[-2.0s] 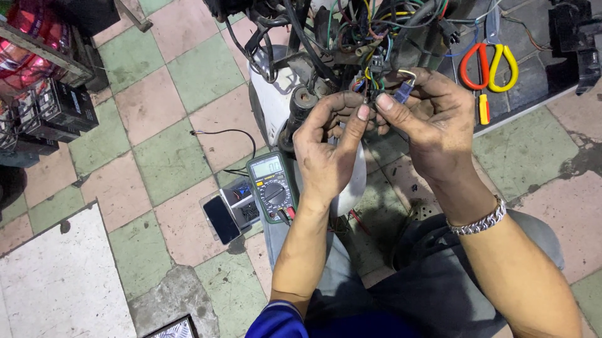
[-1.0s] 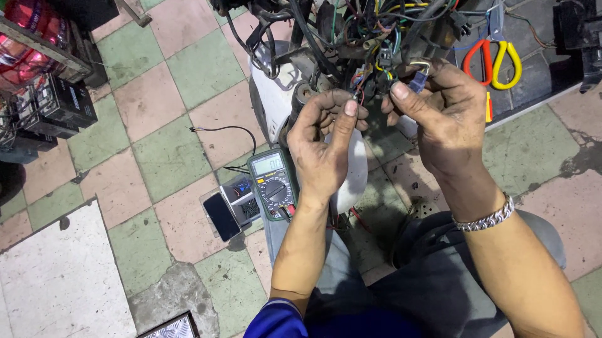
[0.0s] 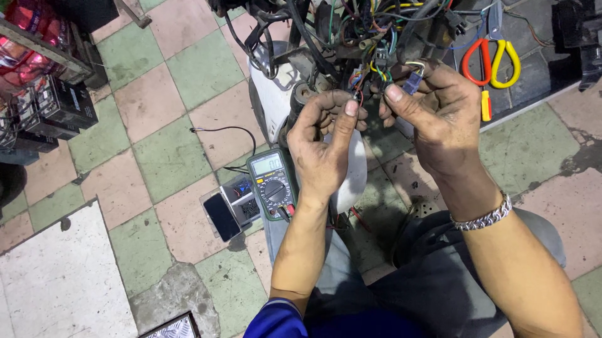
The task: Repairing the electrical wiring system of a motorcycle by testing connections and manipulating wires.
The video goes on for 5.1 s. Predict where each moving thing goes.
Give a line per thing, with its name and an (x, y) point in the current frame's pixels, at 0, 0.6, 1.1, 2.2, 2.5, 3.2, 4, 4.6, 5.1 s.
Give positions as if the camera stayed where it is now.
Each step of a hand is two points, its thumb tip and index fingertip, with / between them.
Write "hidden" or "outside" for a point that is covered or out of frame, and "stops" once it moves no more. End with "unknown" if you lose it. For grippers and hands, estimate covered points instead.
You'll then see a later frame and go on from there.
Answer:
small black connector with yellow and green wires: (388, 86) (386, 87) (382, 90) (374, 95) stops
left hand: (353, 106)/(349, 100) (353, 106)/(350, 101) (358, 105)/(354, 100) (373, 109)/(362, 97) (371, 108)/(363, 99) (367, 107)/(360, 91) (369, 109)/(361, 90) (374, 112)/(359, 86) (373, 113)/(360, 85)

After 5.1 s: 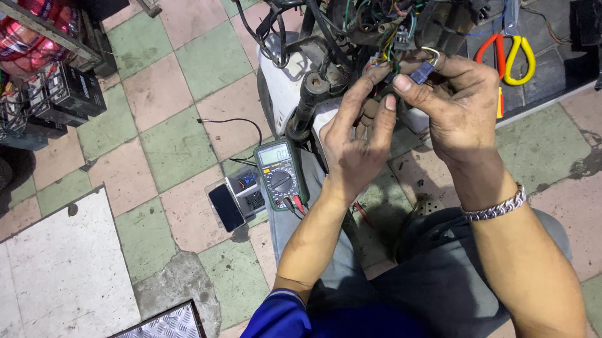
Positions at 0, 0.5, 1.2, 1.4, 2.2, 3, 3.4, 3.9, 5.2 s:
blue connector with white and yellow wires: (422, 72) (426, 71) (412, 57) (420, 49) (416, 51) (412, 57) stops
small black connector with yellow and green wires: (392, 78) (386, 80) (370, 74) (368, 76) (372, 76) (370, 76) (370, 77) (370, 76) (368, 71)
left hand: (388, 100)/(376, 70) (392, 93)/(373, 68) (368, 86)/(362, 65) (360, 85)/(358, 66) (366, 87)/(359, 69) (365, 88)/(357, 69) (364, 88)/(358, 69) (364, 88)/(358, 69) (366, 82)/(355, 69)
right hand: (396, 82)/(405, 67) (400, 79)/(400, 67) (382, 69)/(385, 38) (385, 58)/(397, 65) (381, 56)/(395, 58) (375, 60)/(391, 63) (379, 58)/(393, 60) (380, 58)/(390, 62) (377, 52)/(381, 64)

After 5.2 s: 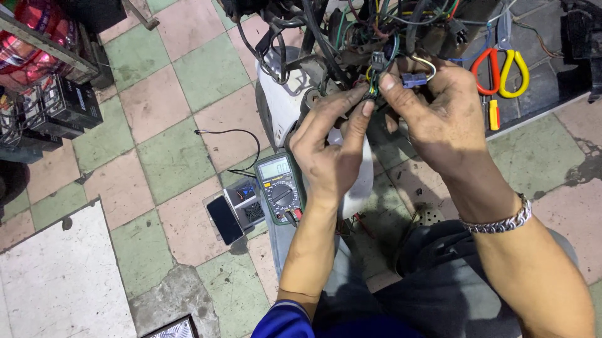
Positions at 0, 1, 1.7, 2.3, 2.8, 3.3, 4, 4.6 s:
blue connector with white and yellow wires: (414, 81) (406, 94) (412, 87) (413, 95) (406, 98) (412, 96) (415, 94) (415, 90)
right hand: (380, 78)/(384, 88) (379, 86)/(388, 77) (383, 77)/(386, 97) (385, 81)/(384, 93) (384, 83)/(387, 88) (386, 82)/(386, 90) (387, 79)/(387, 93) (394, 75)/(398, 76)

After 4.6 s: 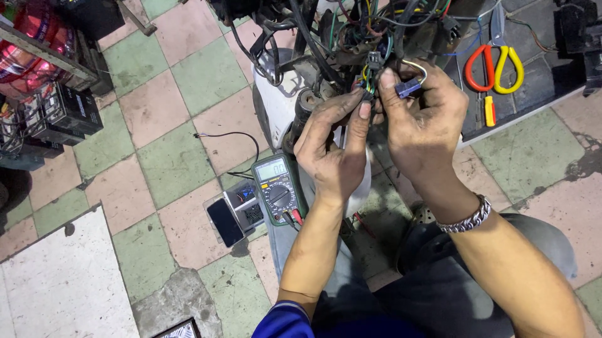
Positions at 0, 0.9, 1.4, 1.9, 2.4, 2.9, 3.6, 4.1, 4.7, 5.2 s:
red and yellow handled scissors: (496, 54) (496, 54) (496, 54) (491, 65) (500, 52) (468, 154) (390, 158) (394, 155) (389, 155) (393, 158)
blue connector with white and yellow wires: (408, 87) (411, 87) (421, 93) (404, 93) stops
left hand: (363, 105)/(355, 100) (353, 105)/(344, 101) (382, 109)/(396, 85) (408, 82)/(415, 78) (385, 90)/(403, 95) (375, 96)/(392, 79) (370, 99)/(374, 84) (373, 98)/(379, 84) (364, 101)/(368, 90) (370, 105)/(373, 91)
right hand: (386, 73)/(390, 74) (379, 92)/(387, 96) (404, 102)/(399, 80) (530, 66)/(524, 81) (481, 72)/(525, 66) (418, 206)/(462, 151) (368, 166)/(378, 159) (371, 160)/(378, 157) (367, 167)/(379, 157) (372, 162)/(375, 159)

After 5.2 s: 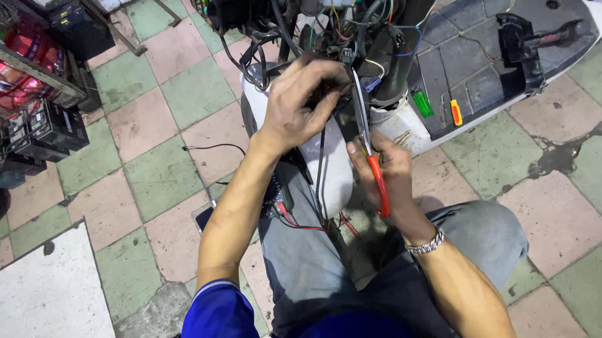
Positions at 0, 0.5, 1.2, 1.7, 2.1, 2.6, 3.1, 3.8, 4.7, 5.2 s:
red and yellow handled scissors: (368, 146) (367, 140) (365, 135) (367, 132) (367, 129) (369, 125) (370, 129) (372, 129) (368, 130) (366, 129)
left hand: (341, 87)/(343, 75) (339, 82)/(344, 81) (342, 77)/(339, 69) (349, 73)/(347, 59) (348, 72)/(345, 61) (349, 71)/(345, 58) (345, 69)/(337, 61) (345, 66)/(340, 56) (345, 61)/(338, 57) (339, 62)/(332, 58)
right hand: (349, 147)/(352, 145) (349, 140)/(350, 141) (349, 138)/(364, 128) (355, 131)/(368, 124) (358, 126)/(368, 122) (358, 126)/(368, 117) (352, 138)/(357, 144) (352, 137)/(368, 119) (351, 134)/(365, 141) (345, 138)/(358, 128)

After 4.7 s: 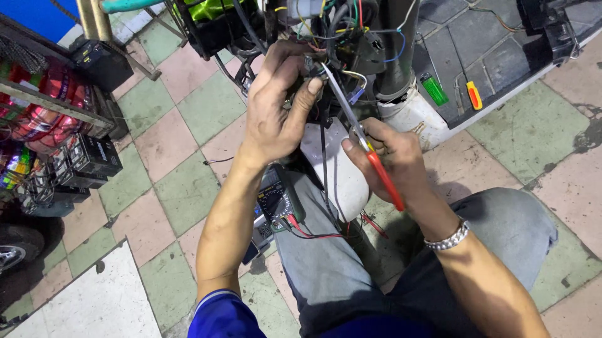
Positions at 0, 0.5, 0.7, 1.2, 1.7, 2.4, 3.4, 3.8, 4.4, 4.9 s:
red and yellow handled scissors: (362, 139) (361, 138) (358, 137) (358, 137) (367, 154) (457, 84) (433, 112) (405, 128) stops
left hand: (316, 80)/(312, 73) (313, 81)/(307, 74) (312, 76)/(310, 75) (308, 77)/(306, 66) (304, 86)/(301, 83) (284, 93)/(278, 90) (286, 99)/(284, 106) (286, 98)/(282, 106) (293, 105)/(291, 113) (293, 105)/(292, 113)
right hand: (346, 144)/(363, 149) (340, 150)/(353, 137) (345, 142)/(358, 129) (346, 133)/(358, 125) (350, 169)/(359, 174) (450, 98)/(472, 90) (420, 75)/(425, 65) (341, 68)/(350, 52) (354, 74)/(351, 62) (370, 51)/(385, 60)

